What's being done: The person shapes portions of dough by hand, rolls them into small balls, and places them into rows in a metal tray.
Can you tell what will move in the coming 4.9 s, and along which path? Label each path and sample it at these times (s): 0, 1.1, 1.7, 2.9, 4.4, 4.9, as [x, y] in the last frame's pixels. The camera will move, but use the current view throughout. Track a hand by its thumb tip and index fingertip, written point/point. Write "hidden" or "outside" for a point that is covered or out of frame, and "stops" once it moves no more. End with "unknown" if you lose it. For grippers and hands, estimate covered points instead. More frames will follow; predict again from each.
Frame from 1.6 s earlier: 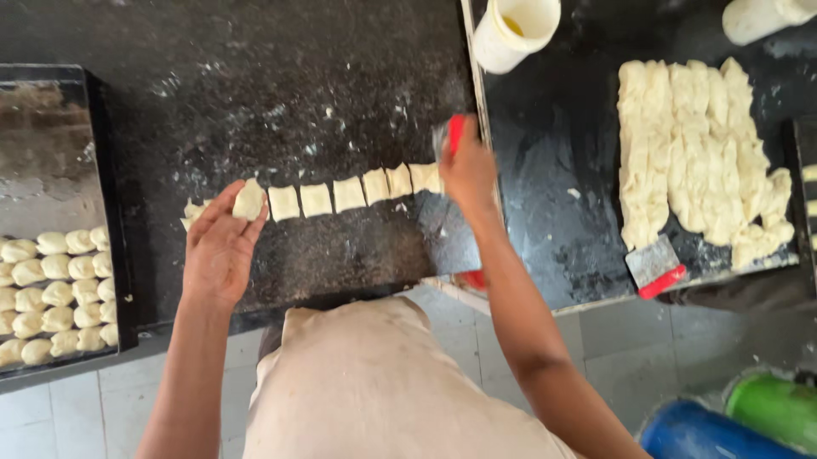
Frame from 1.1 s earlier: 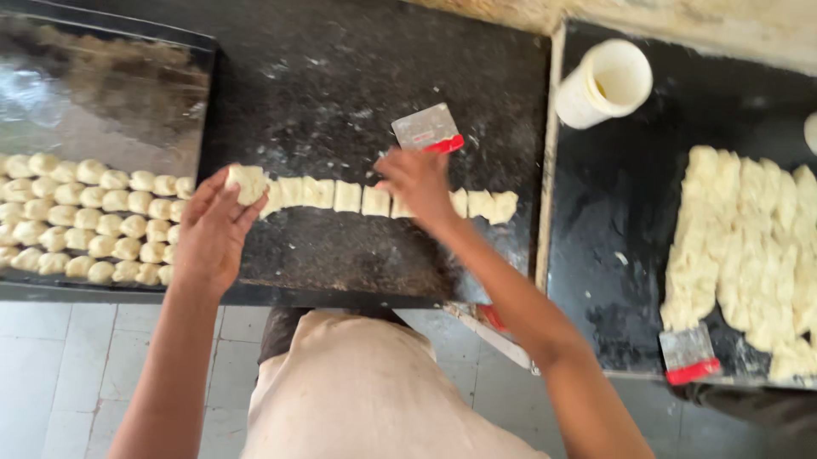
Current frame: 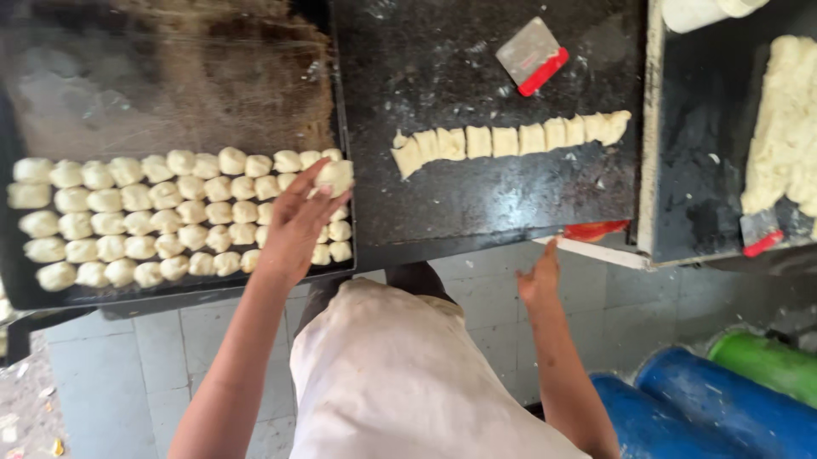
small dough portion: [334, 177] [421, 182] [401, 180] [315, 162] [308, 150] [308, 150]
small dough portion: [407, 157] hidden hidden hidden [387, 186] [327, 161]
left hand: [321, 190]/[327, 167] [410, 185]/[418, 161] [383, 194]/[381, 180] [308, 162]/[312, 142] [388, 193]/[384, 175] [332, 169]/[337, 152]
right hand: [554, 237]/[550, 239] [434, 183]/[426, 164] [419, 197]/[408, 167] [368, 159]/[356, 142] [396, 180]/[390, 162] [351, 200]/[341, 185]

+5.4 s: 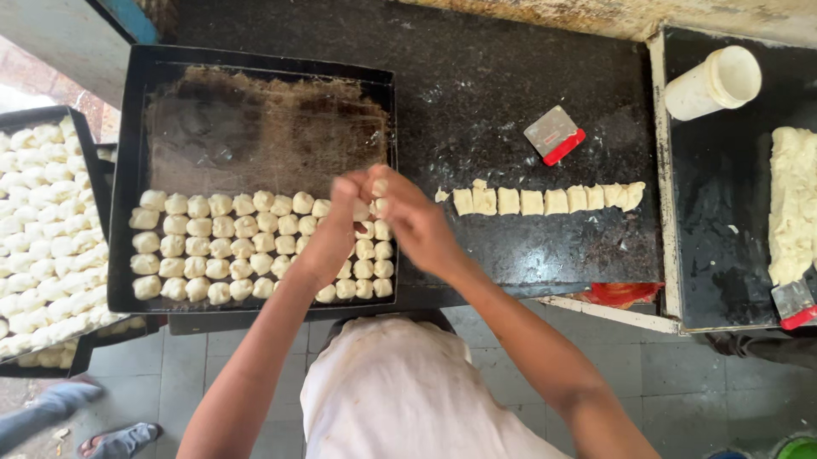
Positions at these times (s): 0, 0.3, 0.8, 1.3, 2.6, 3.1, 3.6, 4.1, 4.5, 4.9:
small dough portion: [463, 201] [463, 201] [484, 195] [513, 188] [413, 208] [336, 175] [328, 177] stops
small dough portion: [484, 201] [484, 201] [484, 201] [484, 201] [484, 201] [484, 201] [447, 184] [446, 194] [406, 182] [411, 188]
left hand: [347, 191]/[368, 178] [345, 162]/[341, 166] [444, 200]/[449, 175] [486, 181]/[487, 175] [414, 213]/[413, 188] [335, 174]/[331, 157] [473, 198]/[483, 168] [495, 212]/[501, 192] [457, 192]/[450, 178] [435, 197]/[431, 187]
right hand: [382, 212]/[373, 183] [386, 188]/[378, 161] [476, 191]/[470, 182] [511, 178]/[507, 165] [425, 205]/[412, 181] [384, 194]/[373, 172] [495, 184]/[491, 168] [505, 198]/[497, 180] [506, 226]/[500, 199] [463, 225]/[459, 204]

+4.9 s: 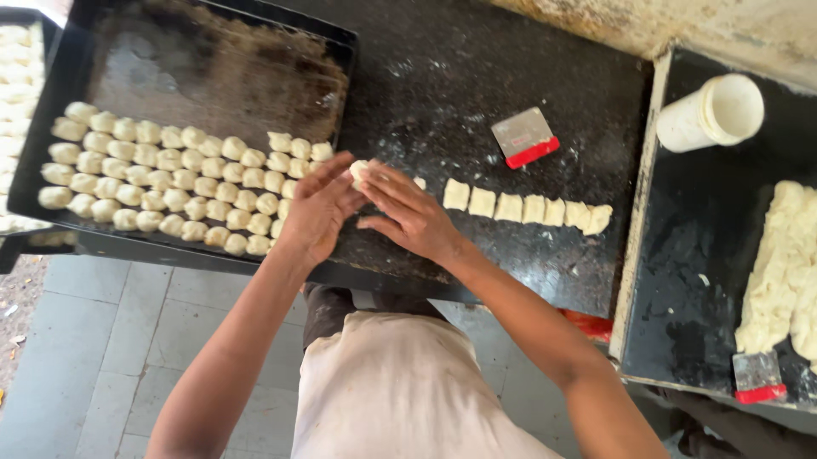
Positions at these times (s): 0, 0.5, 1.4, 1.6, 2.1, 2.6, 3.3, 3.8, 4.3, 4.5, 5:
small dough portion: [360, 171] [256, 151] [258, 137] stops
small dough portion: [456, 195] [456, 195] [452, 172] [413, 172] [418, 196] [371, 192] [204, 124] [234, 127] stops
small dough portion: [481, 201] [481, 201] [481, 201] [481, 201] [481, 201] [481, 201] [481, 201] [481, 201] [405, 166] [410, 175] [398, 194]
left hand: [352, 178]/[355, 167] [226, 159]/[241, 135] [388, 177]/[398, 151] [414, 174]/[422, 152] [427, 201]/[428, 187] [373, 200]/[372, 184] [142, 122]/[134, 91] [251, 145]/[239, 100] [415, 172]/[430, 152] [423, 184]/[427, 159] [406, 194]/[406, 181]
right hand: [375, 212]/[370, 188] [254, 171]/[249, 132] [462, 177]/[456, 160] [435, 187]/[429, 169] [442, 218]/[442, 201] [393, 210]/[384, 197] [190, 144]/[172, 117] [425, 209]/[423, 199] [442, 198]/[432, 178] [443, 191]/[443, 163] [427, 207]/[424, 199]

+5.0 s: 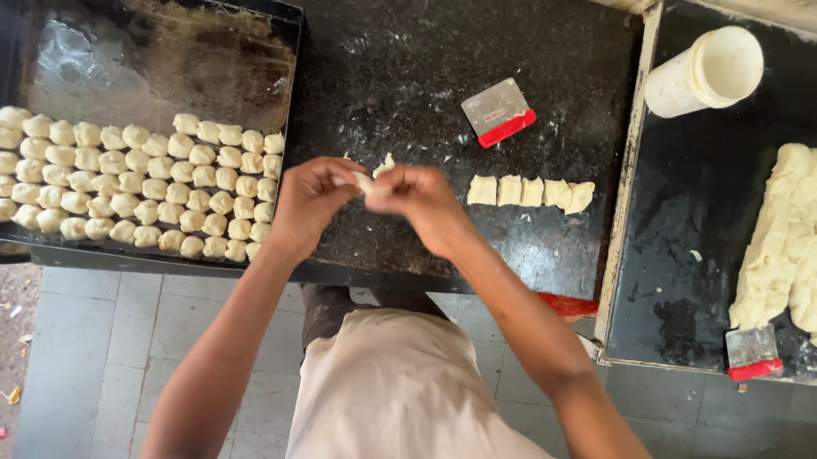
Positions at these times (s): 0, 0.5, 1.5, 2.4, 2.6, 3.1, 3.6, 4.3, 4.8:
small dough portion: [361, 182] [298, 165] [166, 119] stops
small dough portion: [483, 190] [483, 190] [483, 190] [383, 167] [370, 155] [321, 147] [251, 161] [141, 103] [141, 103]
left hand: [355, 185]/[354, 171] [278, 175]/[280, 156] [146, 123]/[151, 105] [371, 179]/[377, 148] [370, 174]/[381, 149] [323, 166]/[319, 154] [208, 161]/[231, 134] [80, 103]/[76, 81] [200, 129]/[197, 97]
right hand: [375, 199]/[373, 189] [298, 191]/[285, 175] [241, 173]/[229, 157] [394, 173]/[394, 141] [377, 203]/[372, 172] [371, 240]/[379, 211] [221, 172]/[209, 161] [102, 85]/[95, 65] [486, 183]/[492, 163]

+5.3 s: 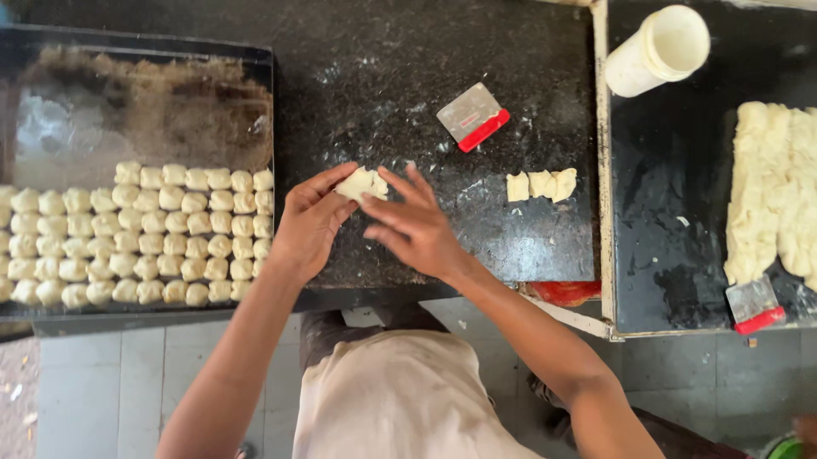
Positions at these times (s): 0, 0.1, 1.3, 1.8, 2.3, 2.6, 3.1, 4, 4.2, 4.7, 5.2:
small dough portion: [360, 185] [367, 196] [243, 197] [119, 225] hidden hidden hidden [59, 178] stops
small dough portion: [517, 187] [517, 187] [517, 187] [517, 187] [517, 187] [508, 187] [368, 171] [274, 198] [302, 225] [106, 258] hidden
left hand: [357, 196]/[364, 171] [362, 209]/[367, 179] [231, 212]/[240, 203] [59, 232]/[51, 187] [78, 183]/[81, 168] [175, 182]/[171, 167] [370, 184]/[378, 163] [281, 215]/[273, 204] [276, 231]/[278, 223] [66, 275]/[75, 247] [22, 195]/[24, 173]
right hand: [374, 223]/[368, 197] [382, 211]/[378, 184] [255, 241]/[231, 226] [72, 242]/[50, 206] [183, 201]/[161, 186] [478, 195]/[474, 177] [390, 226]/[390, 202] [335, 245]/[333, 230] [309, 236]/[300, 204] [50, 258]/[21, 238] [70, 208]/[65, 195]

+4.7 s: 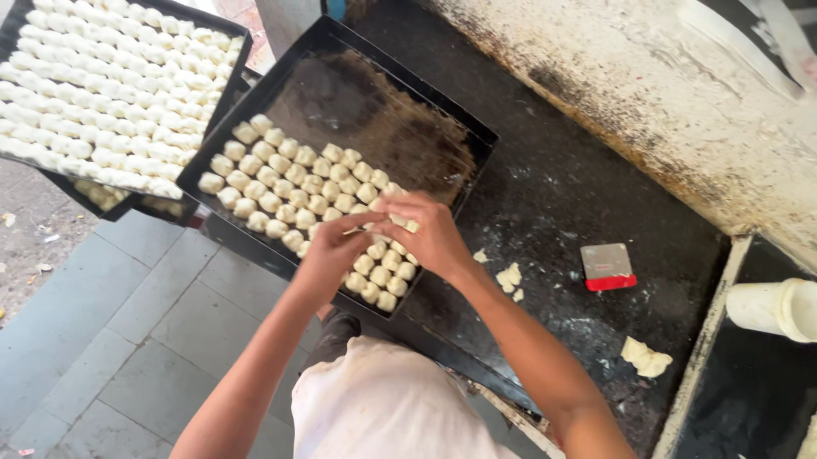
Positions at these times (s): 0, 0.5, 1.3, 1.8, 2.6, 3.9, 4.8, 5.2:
small dough portion: [380, 233] hidden hidden [335, 136] stops
small dough portion: [636, 352] [636, 352] [537, 264] [526, 281] [479, 266] [339, 131] stops
clump of dough scraps: [508, 277] [508, 277] [508, 277] [508, 277] [508, 277] [499, 273] [489, 290] [467, 265]
left hand: [367, 234]/[378, 218] [323, 151]/[332, 137] [560, 282]/[568, 267] [528, 282]/[533, 275] [472, 271]/[482, 253] [515, 269]/[529, 249] [507, 296]/[516, 286] [483, 271]/[482, 258]
right hand: [385, 222]/[380, 201] [369, 184]/[363, 172] [568, 304]/[579, 284] [557, 308]/[554, 301] [484, 273]/[487, 254] [528, 286]/[537, 264] [523, 313]/[520, 303] [514, 284]/[525, 257]

